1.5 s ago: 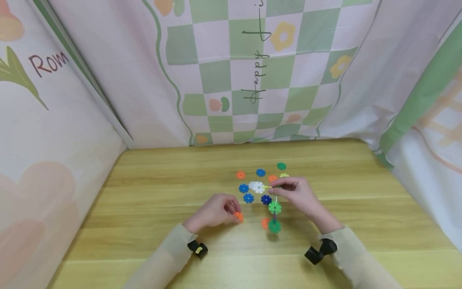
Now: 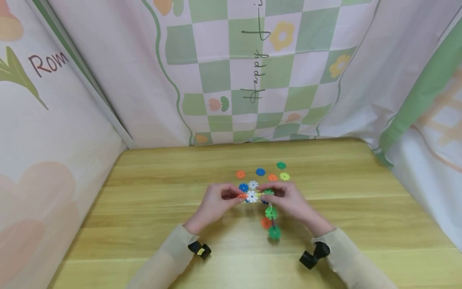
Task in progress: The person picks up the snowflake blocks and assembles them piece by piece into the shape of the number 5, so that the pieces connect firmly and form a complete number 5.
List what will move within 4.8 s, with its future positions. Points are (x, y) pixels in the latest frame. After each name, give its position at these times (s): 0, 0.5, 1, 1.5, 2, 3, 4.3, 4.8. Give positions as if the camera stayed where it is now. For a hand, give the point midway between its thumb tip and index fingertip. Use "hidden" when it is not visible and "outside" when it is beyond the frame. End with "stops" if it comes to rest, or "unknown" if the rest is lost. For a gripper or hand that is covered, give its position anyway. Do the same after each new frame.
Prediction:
snowflake block assembly: (270, 209) (271, 212) (273, 214) (278, 209) (282, 208) (282, 209) (273, 212) (274, 215)
orange snowflake block: (243, 196) (243, 197) (246, 200) (251, 194) (255, 193) (256, 192) (251, 194) (253, 196)
left hand: (254, 198) (254, 199) (256, 203) (254, 193) (253, 186) (249, 189) (251, 193) (254, 195)
right hand: (268, 194) (263, 199) (263, 203) (270, 196) (275, 195) (275, 194) (267, 196) (264, 199)

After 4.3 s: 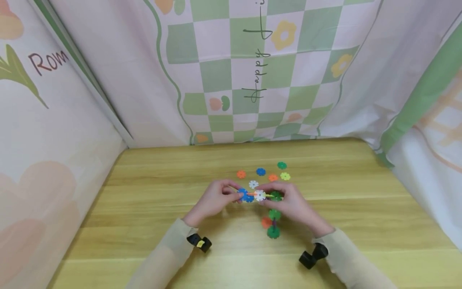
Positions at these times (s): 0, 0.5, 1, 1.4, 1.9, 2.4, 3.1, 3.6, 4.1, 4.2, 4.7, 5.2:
snowflake block assembly: (274, 212) (275, 215) (277, 215) (272, 194) (253, 175) (233, 171) (234, 169) (235, 170) (234, 173) (235, 174) (232, 171) (230, 171)
orange snowflake block: (252, 194) (254, 196) (255, 200) (256, 201) (243, 194) (231, 188) (234, 184) (235, 184) (235, 187) (236, 187) (233, 182) (231, 181)
blue snowflake block: (243, 194) (245, 196) (248, 198) (249, 198) (236, 202) (231, 195) (234, 192) (235, 192) (237, 195) (237, 195) (234, 190) (232, 189)
dark blue snowflake block: (266, 200) (266, 200) (266, 200) (266, 200) (266, 200) (266, 200) (257, 194) (245, 191) (245, 194) (246, 194) (243, 189) (241, 188)
left hand: (252, 193) (254, 195) (257, 198) (257, 204) (246, 201) (240, 197) (242, 192) (243, 192) (245, 195) (245, 196) (242, 190) (240, 189)
right hand: (268, 196) (265, 199) (266, 200) (266, 197) (283, 179) (280, 192) (269, 194) (258, 192) (257, 196) (256, 196) (257, 190) (258, 197)

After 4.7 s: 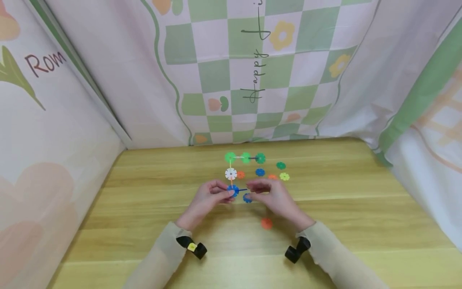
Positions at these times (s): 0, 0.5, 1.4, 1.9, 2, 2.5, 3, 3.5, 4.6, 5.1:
snowflake block assembly: (231, 172) (229, 172) (229, 173) (230, 174) (230, 174) (229, 174) (228, 173) (231, 175) (238, 201) (235, 201)
orange snowflake block: (232, 182) (230, 181) (230, 182) (231, 183) (231, 183) (231, 182) (230, 182) (235, 183) (233, 201) (229, 201)
blue snowflake block: (233, 191) (231, 189) (231, 191) (232, 191) (232, 192) (232, 190) (231, 190) (239, 190) (241, 203) (239, 201)
blue snowflake block: (248, 198) (248, 197) (252, 187) (250, 188) (249, 189) (249, 187) (246, 186) (252, 183) (243, 189) (239, 185)
left hand: (241, 191) (239, 190) (239, 191) (240, 192) (240, 192) (240, 191) (239, 191) (240, 194) (249, 186) (246, 184)
right hand: (256, 191) (257, 198) (264, 186) (263, 187) (262, 188) (261, 186) (259, 185) (264, 181) (256, 185) (266, 193)

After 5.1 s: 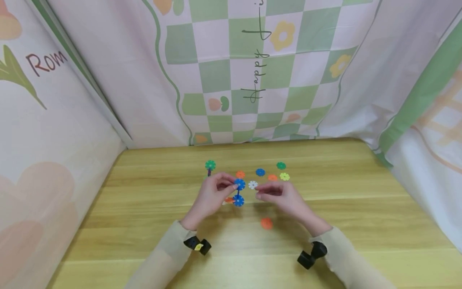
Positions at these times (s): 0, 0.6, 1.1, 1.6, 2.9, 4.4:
snowflake block assembly: (235, 201) (234, 202) (236, 205) (234, 208) (237, 211) (237, 211)
orange snowflake block: (230, 201) (230, 202) (231, 205) (229, 207) stops
blue snowflake block: (239, 201) (238, 203) (239, 205) (237, 209) stops
dark blue snowflake block: (239, 193) (239, 195) (240, 197) (239, 200) (240, 204) (241, 204)
blue snowflake block: (240, 185) (240, 186) (241, 188) (241, 191) (242, 195) (243, 195)
orange snowflake block: (266, 223) (266, 223) (260, 192) (251, 187) (250, 191) (251, 191)
blue snowflake block: hidden (272, 188) (272, 188) (272, 188) (272, 188) (260, 186)
left hand: (247, 184) (248, 185) (249, 187) (249, 189) (251, 193) (250, 193)
right hand: (266, 193) (277, 224) (270, 194) (262, 189) (275, 177) (271, 182)

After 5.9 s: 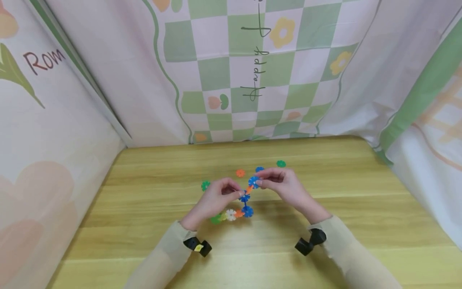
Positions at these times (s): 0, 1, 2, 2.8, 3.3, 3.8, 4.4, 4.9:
blue snowflake block: (244, 197) (238, 196) (237, 196) (238, 198) (238, 200) (235, 196) stops
orange snowflake block: (249, 190) (242, 190) stops
blue snowflake block: (254, 182) (247, 181) (246, 182) (247, 183) (248, 185) (243, 181) stops
orange snowflake block: hidden (272, 176) (262, 177) (257, 182) (256, 183) (253, 179) stops
left hand: (252, 191) (253, 182) (253, 182) (255, 183) (256, 184) (252, 181) stops
right hand: (266, 179) (283, 173) (272, 179) (268, 183) (267, 185) (288, 174) stops

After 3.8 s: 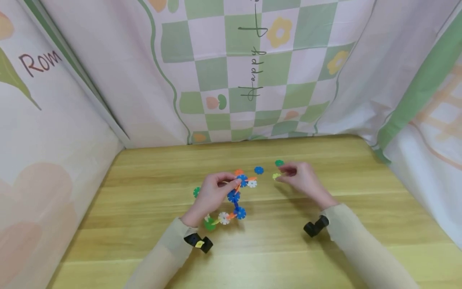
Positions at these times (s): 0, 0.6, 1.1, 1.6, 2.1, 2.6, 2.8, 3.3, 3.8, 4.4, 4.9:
snowflake block assembly: (238, 208) (239, 209) (240, 209) (239, 208) (239, 209) (238, 210) (238, 209) (241, 207) (265, 204) (259, 207) (252, 207)
orange snowflake block: (232, 216) (233, 217) (234, 217) (234, 216) (234, 217) (233, 218) (232, 218) (236, 217) (271, 214) (265, 217) (258, 216)
blue snowflake block: (240, 213) (241, 214) (242, 214) (242, 213) (242, 215) (241, 215) (240, 215) (244, 213) (272, 204) (266, 207) (259, 207)
dark blue snowflake block: (236, 205) (238, 206) (238, 206) (239, 206) (238, 207) (237, 207) (236, 207) (240, 205) (264, 204) (257, 207) (251, 206)
blue snowflake block: (233, 196) (234, 197) (234, 197) (235, 197) (235, 198) (234, 199) (233, 198) (236, 197) (256, 203) (249, 205) (243, 204)
orange snowflake block: (238, 189) (238, 190) (239, 190) (239, 191) (239, 191) (238, 191) (238, 191) (239, 189) (252, 195) (244, 197) (238, 197)
blue snowflake block: (242, 181) (243, 182) (242, 182) (243, 182) (244, 183) (242, 183) (242, 183) (243, 181) (248, 187) (240, 189) (234, 189)
orange snowflake block: (251, 179) (252, 180) (252, 180) (252, 180) (252, 181) (250, 181) (250, 181) (251, 179) (250, 177) (243, 180) (237, 180)
yellow snowflake block: (276, 176) (277, 176) (275, 176) (266, 175) (261, 178) (260, 178) (260, 178) (259, 176) (252, 168) (245, 171) (240, 172)
left hand: (250, 181) (250, 183) (250, 182) (251, 183) (250, 183) (250, 183) (250, 182) (251, 182) (256, 182) (250, 172) (246, 171)
right hand: (286, 174) (287, 176) (286, 175) (279, 173) (273, 177) (272, 177) (272, 176) (271, 172) (265, 163) (260, 165) (260, 183)

